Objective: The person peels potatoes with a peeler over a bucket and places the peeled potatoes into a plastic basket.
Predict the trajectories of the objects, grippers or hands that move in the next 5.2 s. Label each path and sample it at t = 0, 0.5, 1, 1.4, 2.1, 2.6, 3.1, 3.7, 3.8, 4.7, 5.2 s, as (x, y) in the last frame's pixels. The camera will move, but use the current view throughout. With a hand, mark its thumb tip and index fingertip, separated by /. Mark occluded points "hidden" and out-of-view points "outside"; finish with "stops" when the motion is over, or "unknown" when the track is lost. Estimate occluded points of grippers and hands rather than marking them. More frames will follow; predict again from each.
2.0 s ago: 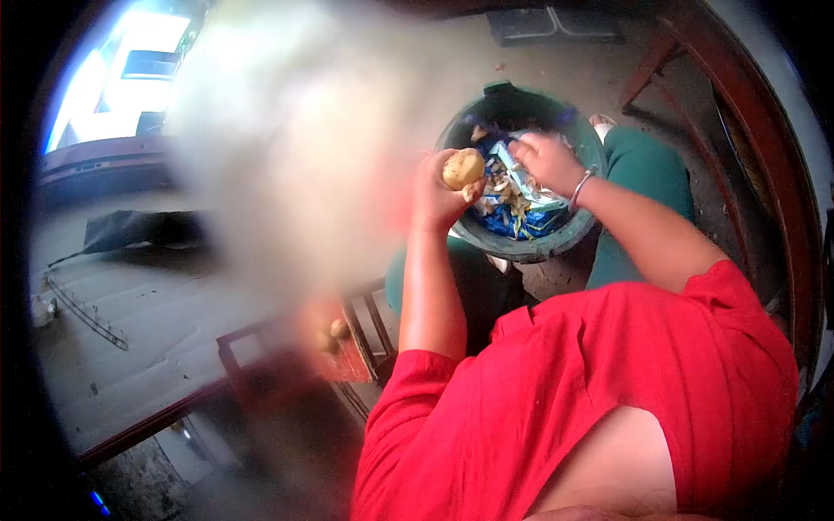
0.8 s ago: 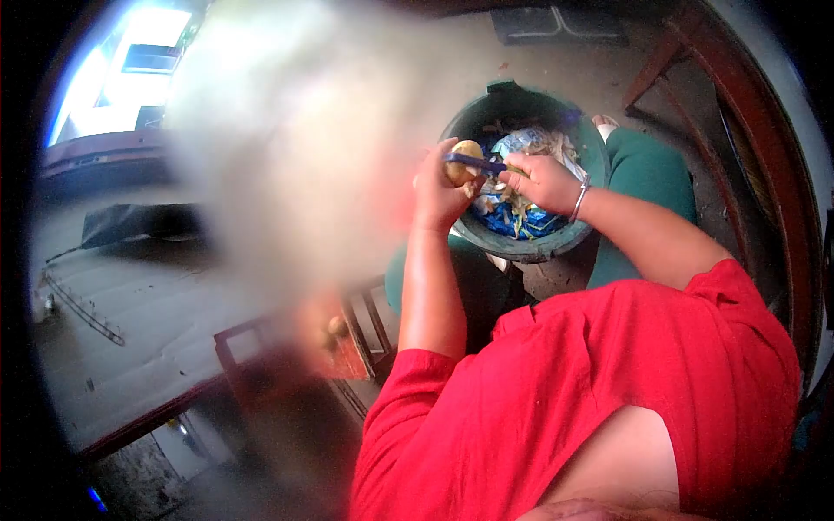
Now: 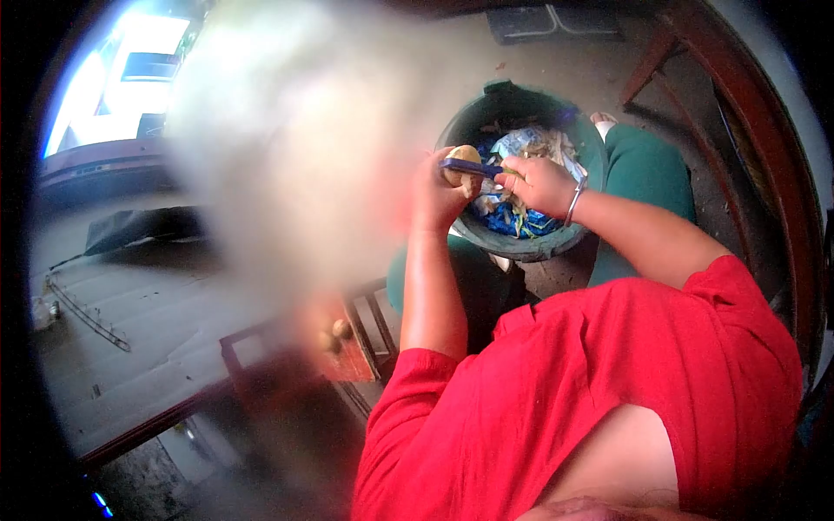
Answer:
dark blue peeler: (477, 168) (484, 150) (484, 151) (489, 142) (475, 166) (479, 156) (478, 154) (486, 152) (483, 154) (499, 128) (487, 140)
right hand: (499, 184)/(503, 177) (502, 167)/(508, 168) (504, 168)/(509, 171) (505, 154)/(517, 171) (496, 182)/(498, 176) (497, 170)/(503, 167) (498, 167)/(506, 171) (506, 167)/(512, 172) (504, 167)/(512, 172) (513, 145)/(519, 164) (503, 156)/(510, 164)

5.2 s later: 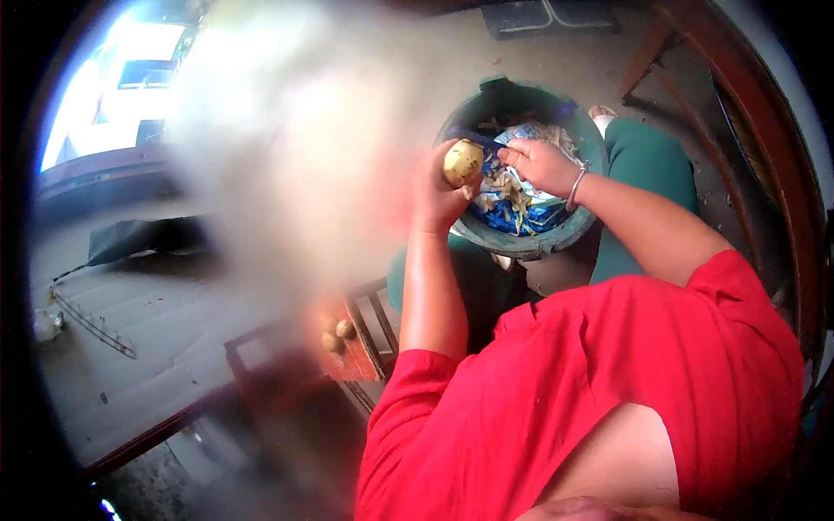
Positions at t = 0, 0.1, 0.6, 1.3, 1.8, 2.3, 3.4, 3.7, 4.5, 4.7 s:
dark blue peeler: (482, 139) (487, 134) (477, 150) (473, 155) (475, 153) (487, 143) (473, 158) (470, 171) (478, 158) (494, 118)
left hand: (484, 177)/(458, 143) (484, 178)/(459, 142) (480, 176)/(456, 143) (480, 178)/(459, 145) (478, 177)/(459, 146) (478, 180)/(461, 149) (474, 172)/(456, 153) (480, 176)/(465, 158) stops
right hand: (499, 155)/(507, 162) (504, 144)/(515, 164) (495, 165)/(506, 166) (494, 169)/(504, 174) (495, 167)/(503, 172) (500, 156)/(509, 167) (496, 176)/(494, 168) (496, 185)/(499, 174) (498, 173)/(496, 157) (509, 136)/(518, 145)

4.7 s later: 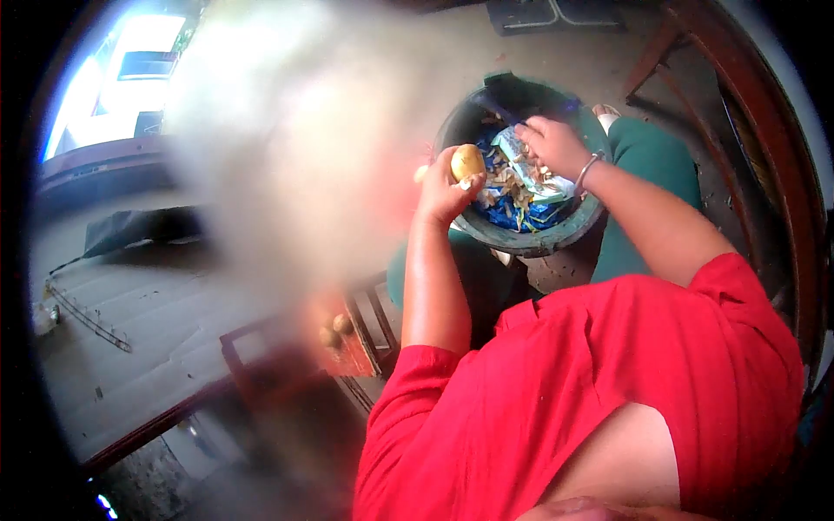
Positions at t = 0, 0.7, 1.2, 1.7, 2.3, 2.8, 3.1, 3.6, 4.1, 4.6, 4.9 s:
dark blue peeler: (498, 111) (479, 164) (478, 156) (479, 148) (484, 149) (485, 139) (484, 142) (489, 135) (485, 148) (497, 139) (487, 134)
right hand: (513, 130)/(522, 139) (502, 173)/(498, 160) (501, 166)/(487, 147) (497, 157)/(485, 149) (504, 163)/(500, 158) (503, 156)/(506, 152) (504, 157)/(505, 154) (505, 147)/(509, 147) (501, 159)/(502, 161) (510, 141)/(512, 164) (503, 148)/(507, 158)

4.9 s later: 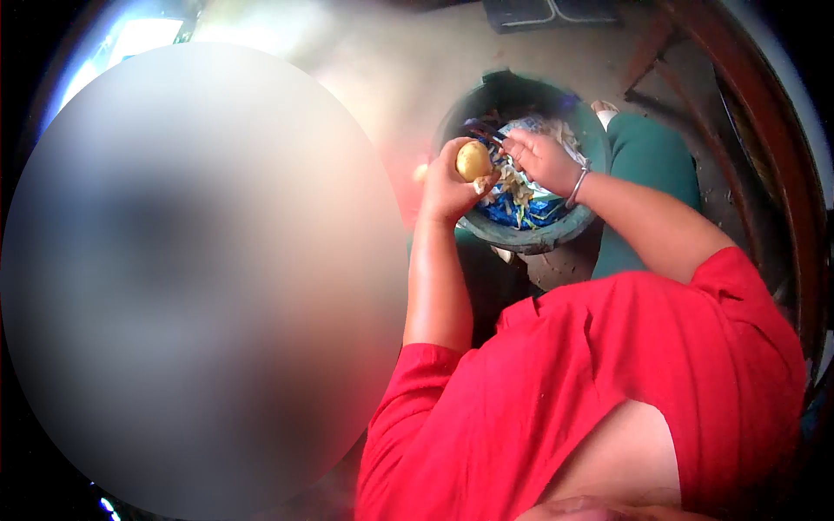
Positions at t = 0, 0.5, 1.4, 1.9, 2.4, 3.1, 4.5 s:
dark blue peeler: (487, 133) (481, 165) (484, 138) (485, 150) (485, 162) (488, 149) (489, 155)
right hand: (504, 146)/(508, 156) (504, 172)/(504, 162) (506, 152)/(511, 154) (503, 161)/(509, 159) (505, 170)/(509, 159) (506, 160)/(513, 156) (506, 161)/(518, 158)

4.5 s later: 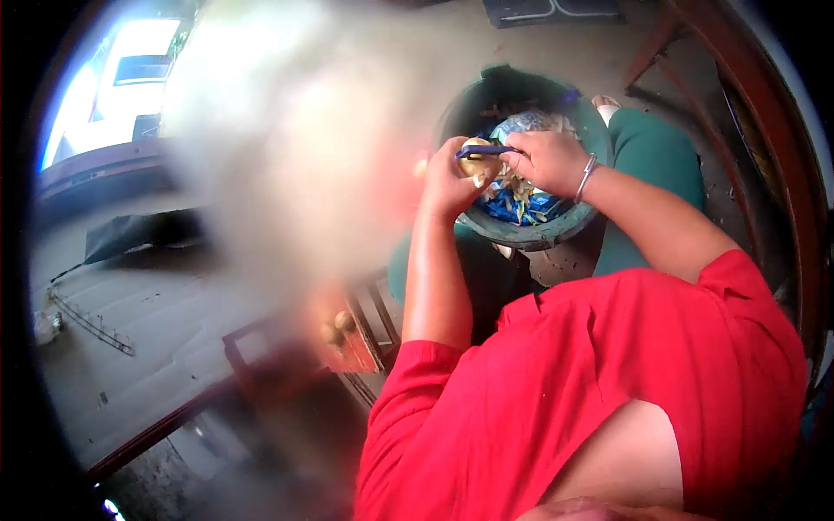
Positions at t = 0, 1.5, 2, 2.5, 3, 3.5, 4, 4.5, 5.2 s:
yellow potato: (477, 158) (474, 160) (472, 162) (468, 165) (470, 162) (477, 165) (477, 160) (437, 152) (390, 205)
dark blue peeler: (489, 150) (485, 144) (483, 146) (484, 146) (510, 104) (478, 148) (487, 129) (492, 142) (485, 169)
left hand: (496, 169)/(482, 149) (494, 169)/(483, 153) (494, 170)/(482, 160) (488, 171)/(474, 161) (495, 171)/(471, 152) (494, 179)/(484, 157) (498, 175)/(478, 149) (452, 162)/(431, 150) (390, 198)/(388, 208)
right hand: (505, 157)/(518, 153) (502, 153)/(514, 151) (503, 155)/(510, 155) (502, 154)/(511, 155) (518, 112)/(522, 130) (496, 157)/(510, 155) (506, 135)/(516, 145) (504, 150)/(518, 160) (498, 171)/(509, 174)

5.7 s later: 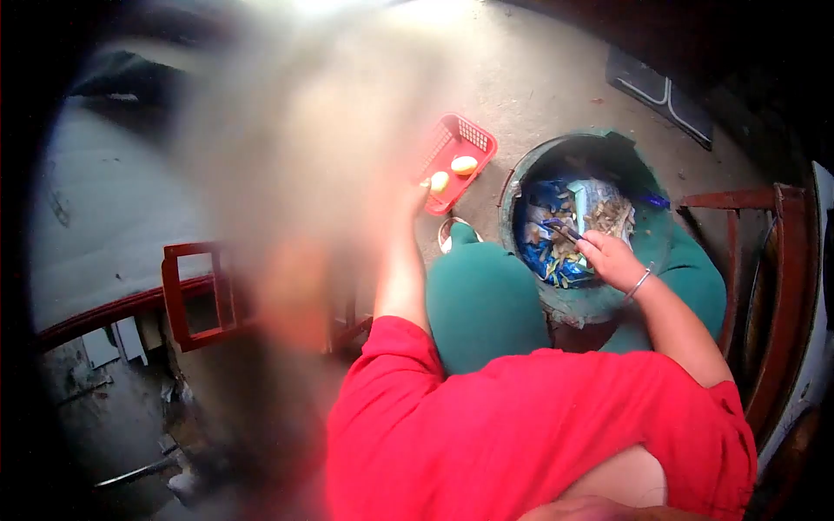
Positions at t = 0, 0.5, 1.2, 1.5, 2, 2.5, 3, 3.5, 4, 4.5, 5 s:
dark blue peeler: (564, 231) (566, 234) (561, 251) (556, 251) (557, 251) (584, 225) (617, 215) (609, 219) (634, 205) (634, 212) (629, 214)
tan potato: hidden hidden hidden hidden hidden hidden (571, 197) (584, 227) (565, 210) (610, 232) (603, 222)
left hand: (426, 182)/(408, 170) (445, 218)/(430, 210) (296, 252)/(277, 255) (298, 259)/(281, 265) (288, 227)/(264, 236) (472, 168)/(459, 141) (584, 208)/(572, 180) (593, 246)/(586, 212) (575, 229)/(565, 194) (616, 264)/(612, 209) (612, 256)/(605, 197)
right hand: (578, 245)/(581, 252) (576, 246)/(581, 250) (572, 262)/(580, 255) (572, 265)/(584, 260) (572, 264)/(582, 260) (590, 243)/(595, 241) (616, 233)/(608, 234) (616, 239)/(603, 243) (639, 231)/(635, 223) (619, 239)/(614, 236) (623, 242)/(615, 230)

